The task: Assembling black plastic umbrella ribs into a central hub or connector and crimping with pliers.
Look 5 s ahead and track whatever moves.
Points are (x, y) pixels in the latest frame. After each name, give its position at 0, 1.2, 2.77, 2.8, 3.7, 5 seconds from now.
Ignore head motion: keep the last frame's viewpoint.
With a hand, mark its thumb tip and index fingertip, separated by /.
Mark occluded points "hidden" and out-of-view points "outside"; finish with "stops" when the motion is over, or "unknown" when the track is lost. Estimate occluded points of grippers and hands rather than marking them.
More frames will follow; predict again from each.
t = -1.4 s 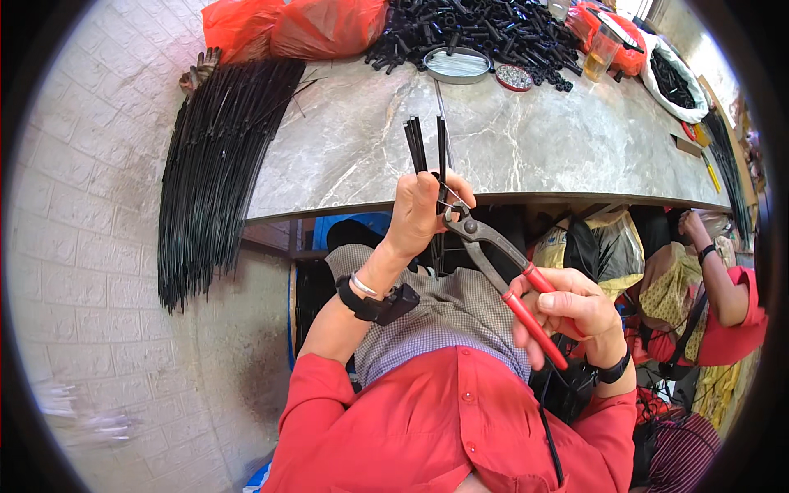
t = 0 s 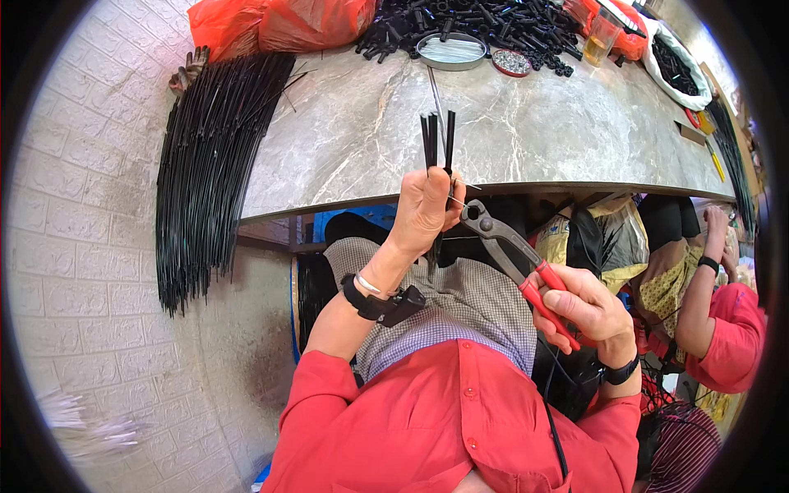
red-handled pliers: (518, 263) (577, 140) (561, 121) stops
bundle of black umbrella ribs: (436, 182) (363, 262) (460, 164) (459, 163) (440, 163) (423, 161)
left hand: (441, 176)/(456, 206) (312, 304)/(371, 252) (471, 164)/(453, 101) (472, 164)/(453, 100) (430, 155)/(435, 117) (416, 158)/(419, 123)
right hand: (551, 291)/(542, 305) (545, 162)/(557, 131) (487, 148)/(470, 100) (478, 145)/(458, 98) (459, 147)/(440, 96) (534, 57)/(527, 54)

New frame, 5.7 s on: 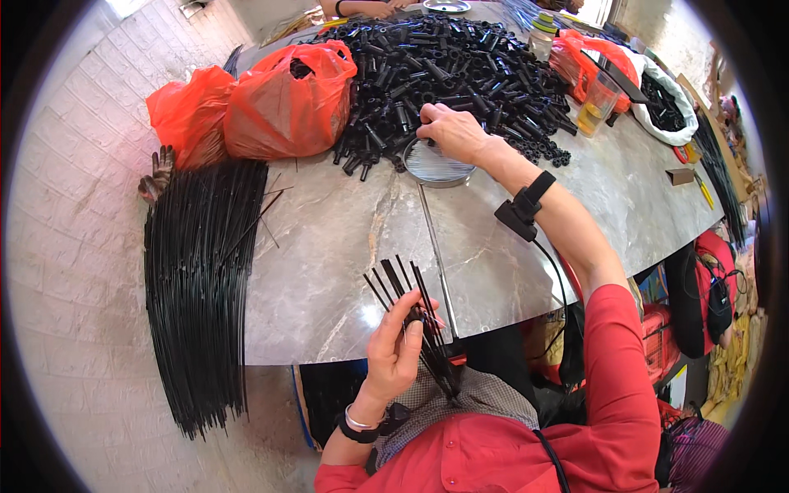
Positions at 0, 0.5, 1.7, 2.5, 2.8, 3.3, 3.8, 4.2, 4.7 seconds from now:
bundle of black umbrella ribs: (423, 330) (425, 333) (460, 366) (470, 358) (469, 358) (466, 355) (462, 351) (466, 345) (471, 340)
black plastic hub: (430, 129) (449, 126) (492, 470) (508, 425) (500, 379) (490, 370) (477, 339) (483, 328) (487, 320)
left hand: (417, 324)/(415, 290) (417, 326)/(414, 288) (472, 348)/(457, 306) (482, 335)/(474, 295) (480, 334)/(472, 303) (472, 330)/(460, 312) (466, 331)/(454, 306) (456, 334)/(452, 301) (463, 332)/(455, 300)
right hand: (440, 140)/(424, 137) (454, 124)/(446, 108) (499, 363)/(502, 334) (519, 328)/(507, 304) (506, 318)/(490, 302) (491, 316)/(471, 300) (481, 348)/(468, 301) (480, 332)/(468, 299) (482, 330)/(471, 299)

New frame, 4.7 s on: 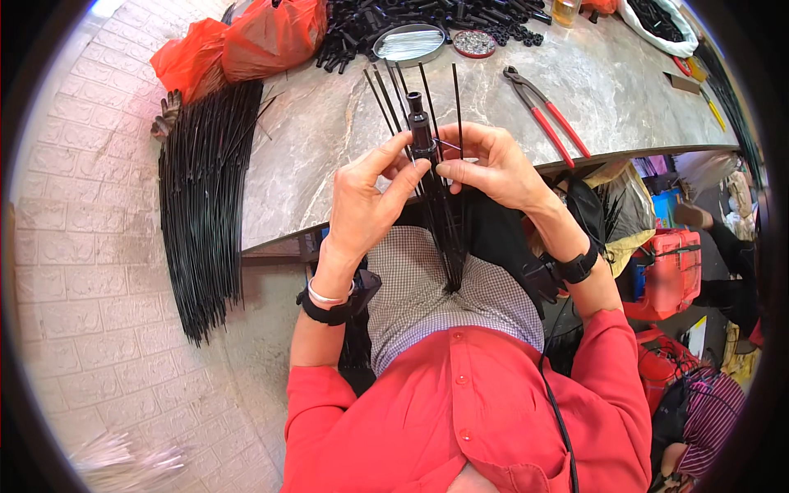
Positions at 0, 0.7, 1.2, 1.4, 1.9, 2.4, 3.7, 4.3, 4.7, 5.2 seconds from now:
bundle of black umbrella ribs: (433, 181) (432, 185) (427, 187) (429, 186) (433, 183) (433, 182) (433, 187) (439, 188) (435, 188) (432, 202)
black plastic hub: (419, 126) (399, 139) (390, 140) (394, 138) (393, 137) (395, 136) (399, 138) (402, 136) (390, 144) (375, 158)
left hand: (422, 170)/(410, 139) (413, 171)/(406, 144) (403, 174)/(407, 142) (408, 172)/(411, 142) (408, 169)/(413, 142) (411, 169)/(411, 141) (416, 174)/(410, 142) (413, 172)/(414, 139) (414, 176)/(409, 148) (395, 190)/(401, 161)
right hand: (441, 166)/(430, 141) (429, 175)/(428, 161) (422, 185)/(426, 176) (429, 176)/(427, 167) (430, 175)/(426, 163) (430, 175)/(425, 163) (431, 176)/(428, 165) (431, 172)/(435, 164) (423, 181)/(439, 166) (427, 186)/(434, 156)

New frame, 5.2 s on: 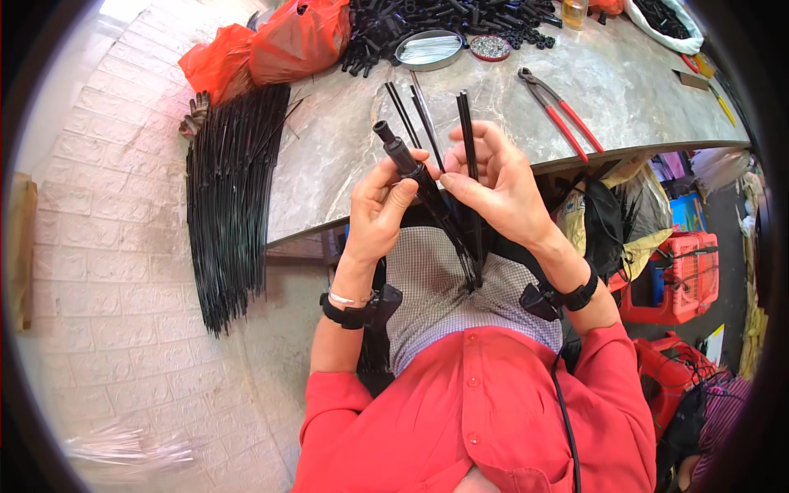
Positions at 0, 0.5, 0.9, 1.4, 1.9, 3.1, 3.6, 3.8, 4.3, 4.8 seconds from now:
bundle of black umbrella ribs: (451, 191) (465, 187) (465, 185) (467, 184) (470, 182) (483, 206) (465, 204) (461, 195) (446, 187) (435, 188)
black plastic hub: (397, 150) (410, 152) (416, 147) (419, 149) (435, 157) (451, 147) (439, 144) (433, 139) (419, 134) (409, 139)
left hand: (416, 180)/(422, 154) (427, 183)/(433, 155) (430, 180)/(431, 148) (435, 179)/(430, 149) (449, 194)/(445, 154) (464, 189)/(453, 149) (449, 180)/(453, 152) (441, 173)/(445, 149) (425, 168)/(427, 142) (423, 170)/(422, 147)
right hand: (446, 175)/(452, 148) (454, 179)/(462, 177) (456, 180)/(455, 169) (456, 182)/(460, 173) (463, 185)/(433, 145) (465, 191)/(461, 178) (465, 198)/(462, 182) (463, 184)/(459, 178) (445, 178)/(441, 169) (437, 178)/(443, 175)

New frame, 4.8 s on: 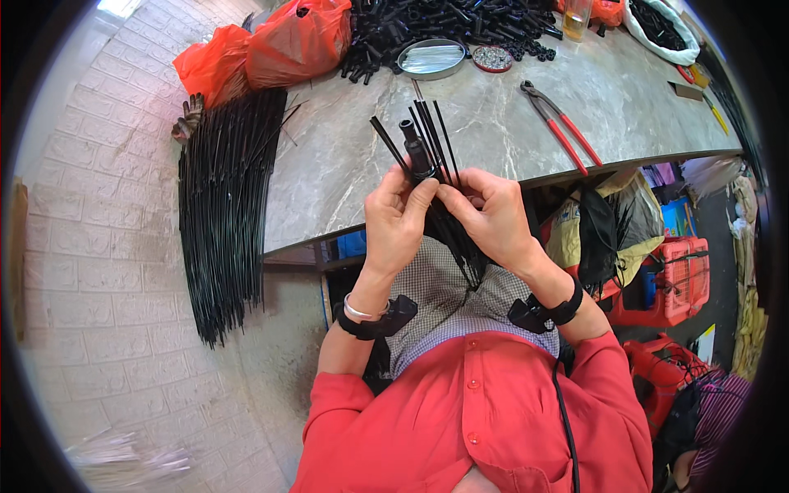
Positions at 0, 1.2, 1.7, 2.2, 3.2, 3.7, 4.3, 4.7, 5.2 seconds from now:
bundle of black umbrella ribs: (441, 201) (430, 205) (428, 206) (429, 211) (428, 221) (417, 222) (423, 216) (437, 208) (448, 202)
black plastic hub: (417, 150) (416, 159) (416, 160) (420, 158) (423, 170) (413, 171) (422, 161) (436, 151) (445, 152)
left hand: (431, 183)/(430, 159) (425, 192)/(432, 166) (417, 194)/(430, 168) (418, 189)/(433, 165) (421, 197)/(447, 173) (413, 192)/(434, 165) (412, 180)/(430, 156) (410, 167)/(445, 148) (453, 184)/(467, 157)
right hand: (444, 191)/(449, 187) (452, 186)/(443, 179) (449, 192)/(444, 190) (453, 194)/(447, 191) (455, 201)/(451, 197) (448, 195)/(446, 187) (451, 200)/(454, 191) (456, 193)/(461, 185) (463, 188)/(468, 185)

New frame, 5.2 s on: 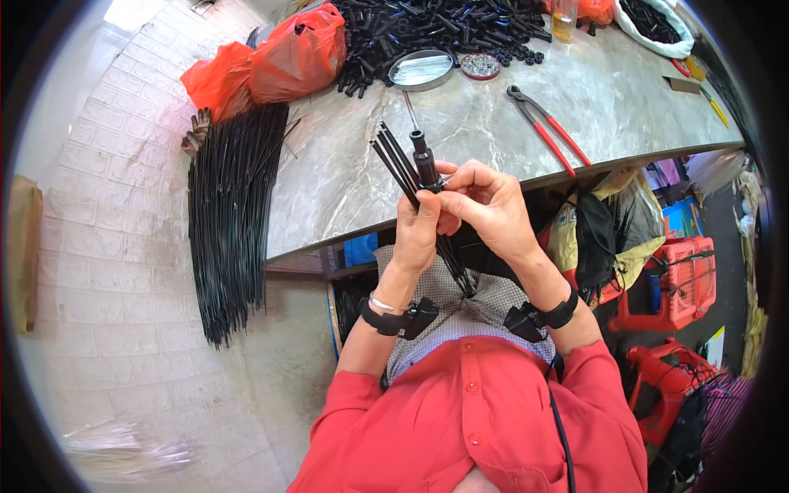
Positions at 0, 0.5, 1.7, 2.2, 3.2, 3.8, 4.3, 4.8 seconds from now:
red-handled pliers: (545, 127) (545, 127) (545, 127) (545, 127) (545, 127) (544, 133) (478, 235) (482, 234)
bundle of black umbrella ribs: (428, 210) (420, 252) (274, 252) (432, 187) (445, 176) (405, 194) (394, 199) (394, 203)
black plastic hub: (424, 161) (420, 203) (196, 203) (444, 157) (457, 157) (403, 156) (397, 178) (398, 182)
left hand: (428, 192)/(448, 165) (418, 232)/(440, 192) (191, 243)/(236, 166) (435, 185)/(451, 141) (441, 167)/(484, 157) (393, 166)/(430, 179) (374, 191)/(436, 173) (374, 199)/(436, 176)
right hand: (442, 196)/(448, 192) (438, 236)/(443, 229) (489, 225)/(484, 218) (474, 174)/(462, 177) (489, 194)/(495, 184) (539, 142)/(544, 146) (505, 246)/(483, 242) (505, 243)/(492, 250)

